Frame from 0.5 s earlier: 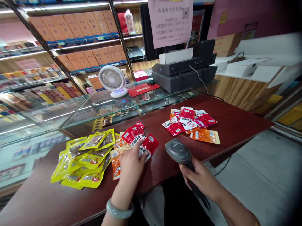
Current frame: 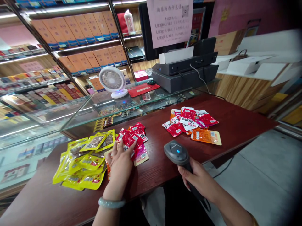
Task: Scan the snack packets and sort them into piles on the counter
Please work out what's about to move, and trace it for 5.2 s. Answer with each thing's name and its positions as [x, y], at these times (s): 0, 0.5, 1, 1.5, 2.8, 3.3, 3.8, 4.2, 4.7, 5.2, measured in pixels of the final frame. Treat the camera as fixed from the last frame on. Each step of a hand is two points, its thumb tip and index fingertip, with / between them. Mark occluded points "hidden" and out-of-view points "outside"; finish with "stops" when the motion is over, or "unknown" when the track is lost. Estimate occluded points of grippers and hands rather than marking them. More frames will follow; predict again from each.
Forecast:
gray handheld barcode scanner: [178, 156] [190, 154] [191, 160] [189, 162] [220, 157] [230, 161] [205, 157] [179, 157] [146, 158] [161, 150]
red and white snack packet: [134, 143] [138, 149] hidden hidden hidden hidden hidden hidden hidden hidden
red and white snack packet: [172, 128] [175, 128] [166, 141] [166, 146] [140, 150] [140, 150] [140, 150] hidden hidden hidden
orange snack packet: [206, 136] [206, 136] [206, 136] [206, 136] [206, 136] [204, 142] [182, 141] [157, 143] [120, 141] [114, 144]
left hand: [131, 153]/[135, 143] [176, 138]/[175, 128] [164, 142]/[165, 131] [159, 145]/[164, 132] [203, 135]/[204, 128] [203, 147]/[202, 134] [178, 148]/[175, 139] [156, 148]/[149, 139] [124, 144]/[116, 136] [137, 149]/[132, 136]
right hand: [176, 166]/[178, 167] [188, 163]/[188, 164] [191, 171]/[190, 170] [188, 173]/[188, 173] [219, 166]/[212, 163] [229, 170]/[220, 164] [204, 168]/[201, 169] [175, 169]/[177, 169] [142, 169]/[147, 168] [158, 160]/[159, 159]

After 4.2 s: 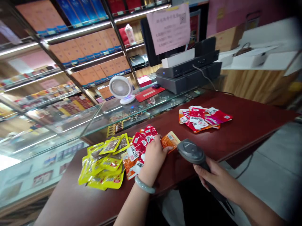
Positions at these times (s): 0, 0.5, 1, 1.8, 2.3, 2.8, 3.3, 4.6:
gray handheld barcode scanner: [193, 154] [161, 156] [174, 148] [211, 135] [208, 128] [172, 142] [171, 143] [190, 135]
orange snack packet: [169, 143] [133, 143] [130, 145] [130, 152] stops
red and white snack packet: hidden hidden [199, 120] [198, 117] [186, 122] [139, 142] [141, 138] hidden
red and white snack packet: hidden hidden hidden hidden hidden [188, 125] [188, 125] [171, 132]
left hand: [168, 147]/[160, 139] [137, 146]/[129, 139] [149, 150]/[143, 138] [197, 120]/[188, 117] [177, 127]/[174, 123] [139, 142]/[135, 137] [141, 141]/[135, 136] [170, 137]/[163, 129]
right hand: [191, 164]/[192, 165] [159, 166]/[162, 166] [173, 157]/[173, 156] [210, 141]/[209, 144] [207, 134]/[206, 140] [172, 150]/[175, 153] [170, 153]/[172, 153] [188, 142]/[190, 147]

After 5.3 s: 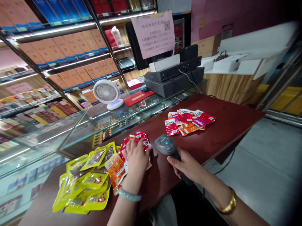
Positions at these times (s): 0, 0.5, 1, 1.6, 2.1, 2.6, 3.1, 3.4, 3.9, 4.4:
gray handheld barcode scanner: [167, 147] [189, 138] [178, 144] [150, 157] [163, 151] [186, 139] [188, 139] [182, 141] [166, 149] [151, 156]
red and white snack packet: [131, 146] [132, 155] [132, 155] hidden hidden hidden hidden hidden hidden hidden
red and white snack packet: [171, 127] [172, 122] [161, 126] [124, 152] [131, 146] [127, 151] [127, 151] [127, 151] [127, 151] hidden
orange snack packet: hidden hidden hidden [171, 120] [171, 120] [171, 120] [172, 124] [166, 137] [152, 147] [118, 154]
left hand: [148, 146]/[144, 139] [173, 127]/[165, 126] [157, 128]/[158, 130] [123, 153]/[118, 148] [139, 152]/[134, 143] [169, 124]/[164, 125] [169, 129]/[166, 129] [160, 141]/[158, 141] [145, 153]/[142, 152] [117, 162]/[118, 156]
right hand: [166, 156]/[169, 157] [188, 146]/[189, 149] [177, 152]/[179, 154] [149, 170]/[153, 167] [162, 163]/[165, 161] [185, 146]/[185, 147] [187, 146]/[187, 148] [183, 150]/[184, 154] [163, 159]/[168, 163] [149, 167]/[155, 168]

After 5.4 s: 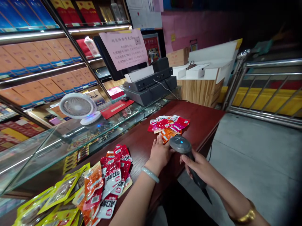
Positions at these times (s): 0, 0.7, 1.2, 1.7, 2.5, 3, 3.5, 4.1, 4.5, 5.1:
gray handheld barcode scanner: [182, 146] [184, 149] [181, 152] [175, 153] [152, 157] [172, 148] [176, 146] [163, 154] [165, 152] [174, 149]
orange snack packet: [167, 135] [166, 135] [161, 149] [158, 149] [110, 162] [132, 157] [132, 157] [132, 157] [132, 157] hidden
red and white snack packet: hidden hidden hidden hidden [162, 124] [162, 124] [159, 129] [128, 152] [127, 150] hidden
left hand: [173, 150]/[170, 140] [172, 150]/[169, 141] [159, 159]/[156, 156] [158, 159]/[151, 151] [114, 163]/[106, 155] [160, 128]/[156, 133] [157, 131]/[154, 135] [125, 151]/[123, 156] [122, 152]/[116, 151] [159, 124]/[154, 123]
right hand: [180, 154]/[182, 160] [183, 158]/[185, 163] [180, 161]/[182, 166] [175, 162]/[179, 168] [151, 167]/[155, 167] [171, 155]/[172, 157] [175, 153]/[177, 158] [164, 163]/[164, 164] [165, 161]/[166, 162] [174, 156]/[175, 159]

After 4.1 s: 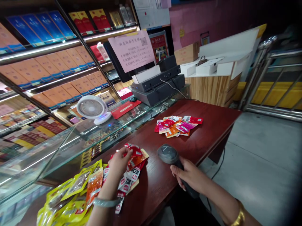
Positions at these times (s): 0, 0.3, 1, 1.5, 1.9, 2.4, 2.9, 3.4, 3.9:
gray handheld barcode scanner: [169, 156] [171, 154] [181, 151] [173, 150] [166, 156] [168, 154] [169, 155] [163, 160] [160, 163]
red and white snack packet: [166, 126] [166, 126] [169, 122] [159, 129] [140, 146] hidden hidden hidden hidden
magenta snack packet: hidden hidden hidden hidden [162, 127] [162, 127] [158, 129] [147, 144] [132, 153]
left hand: [133, 150]/[130, 155] [130, 151]/[124, 150] [166, 125]/[161, 123] [158, 136]/[157, 134] [137, 143]/[136, 140] [155, 133]/[152, 136] [156, 133]/[153, 136] [145, 148]/[142, 152] [126, 155]/[122, 147]
right hand: [169, 166]/[170, 167] [171, 163]/[172, 164] [180, 159]/[181, 161] [171, 159]/[172, 159] [164, 166]/[167, 166] [167, 162]/[170, 164] [167, 163]/[170, 164] [161, 172]/[166, 174] [159, 173]/[160, 172]

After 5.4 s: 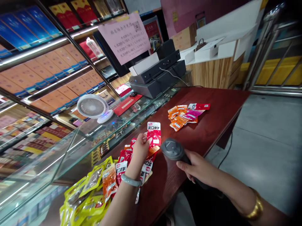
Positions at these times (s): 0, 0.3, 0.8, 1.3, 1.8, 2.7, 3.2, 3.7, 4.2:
gray handheld barcode scanner: [174, 151] [169, 155] [186, 145] [196, 141] [186, 146] [186, 147] [208, 132] [212, 131] [201, 139]
red and white snack packet: [153, 134] [145, 143] hidden hidden hidden hidden hidden hidden hidden
orange snack packet: [178, 123] [178, 123] [178, 123] [178, 123] [166, 140] [160, 154] [162, 156] [165, 159] [169, 161]
magenta snack packet: [193, 115] [193, 115] [193, 115] [193, 115] [193, 115] [193, 115] [193, 115] [191, 120] [177, 134]
left hand: [151, 139]/[147, 140] [140, 144]/[137, 143] [161, 132]/[157, 128] [175, 128]/[167, 123] [164, 148]/[158, 138] [153, 160]/[157, 152] [186, 116]/[179, 115] [186, 125]/[179, 119] [174, 140]/[169, 131]
right hand: [174, 163]/[176, 161] [170, 168]/[171, 163] [187, 155]/[185, 152] [197, 151]/[194, 148] [187, 159]/[185, 155] [188, 159]/[186, 155] [209, 141]/[206, 142] [212, 139]/[209, 140] [201, 150]/[199, 149]

